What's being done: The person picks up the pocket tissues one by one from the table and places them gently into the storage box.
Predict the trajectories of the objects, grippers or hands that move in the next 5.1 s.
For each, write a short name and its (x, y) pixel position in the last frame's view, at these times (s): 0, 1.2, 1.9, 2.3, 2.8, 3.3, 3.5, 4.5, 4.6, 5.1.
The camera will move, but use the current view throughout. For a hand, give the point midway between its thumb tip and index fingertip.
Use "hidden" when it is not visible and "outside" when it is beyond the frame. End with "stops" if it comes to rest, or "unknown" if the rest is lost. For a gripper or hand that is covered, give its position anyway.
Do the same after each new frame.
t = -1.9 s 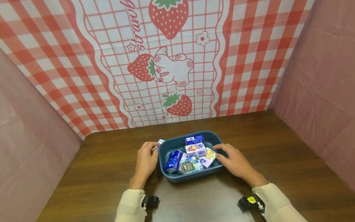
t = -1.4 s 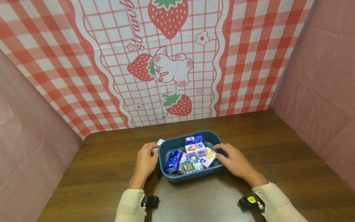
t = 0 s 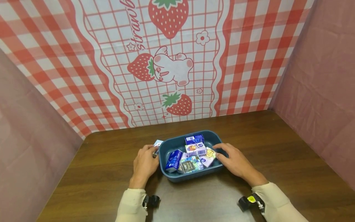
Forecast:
left hand: (163, 150) (162, 151) (162, 151) (162, 150) (161, 149) (160, 148) (160, 148) (158, 147) stops

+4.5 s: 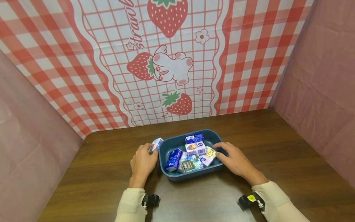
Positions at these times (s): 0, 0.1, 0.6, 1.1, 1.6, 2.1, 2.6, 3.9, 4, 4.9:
light blue and white pocket tissue pack: (156, 145) (156, 145) (156, 143) (156, 140) (156, 140) (156, 139) (157, 138) (162, 138) (163, 138) (168, 138)
left hand: (158, 146) (158, 146) (157, 144) (155, 142) (155, 142) (156, 142) (156, 141) (161, 140) (162, 140) (166, 140)

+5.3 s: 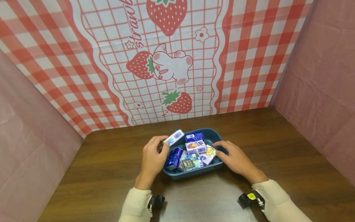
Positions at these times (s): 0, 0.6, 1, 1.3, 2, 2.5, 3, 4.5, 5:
light blue and white pocket tissue pack: (174, 138) (181, 141) (185, 142) (188, 145) (193, 148) (196, 148) (197, 147) (199, 149) (200, 149)
left hand: (171, 140) (179, 143) (183, 144) (186, 145) (190, 148) (193, 149) (196, 150) (198, 152) (199, 153)

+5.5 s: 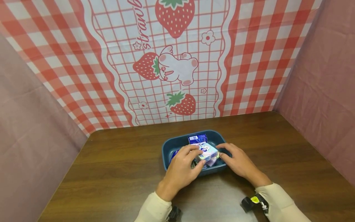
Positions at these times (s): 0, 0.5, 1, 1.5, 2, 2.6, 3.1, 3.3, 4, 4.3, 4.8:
light blue and white pocket tissue pack: (207, 152) (209, 153) (209, 154) (211, 158) stops
left hand: (207, 157) (208, 158) (209, 159) (209, 160) (209, 159) (208, 159) (207, 158) (206, 157) (201, 154) stops

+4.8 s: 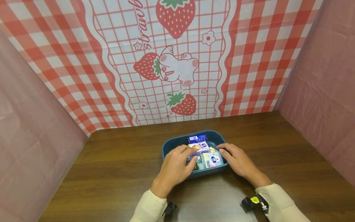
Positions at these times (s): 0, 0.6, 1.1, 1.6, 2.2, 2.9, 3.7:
left hand: (200, 154) (198, 154) (198, 154) (198, 155) (196, 153) (189, 148) (181, 145)
right hand: (221, 148) (221, 148) (221, 145) (223, 142) (225, 144) (227, 144) (231, 143)

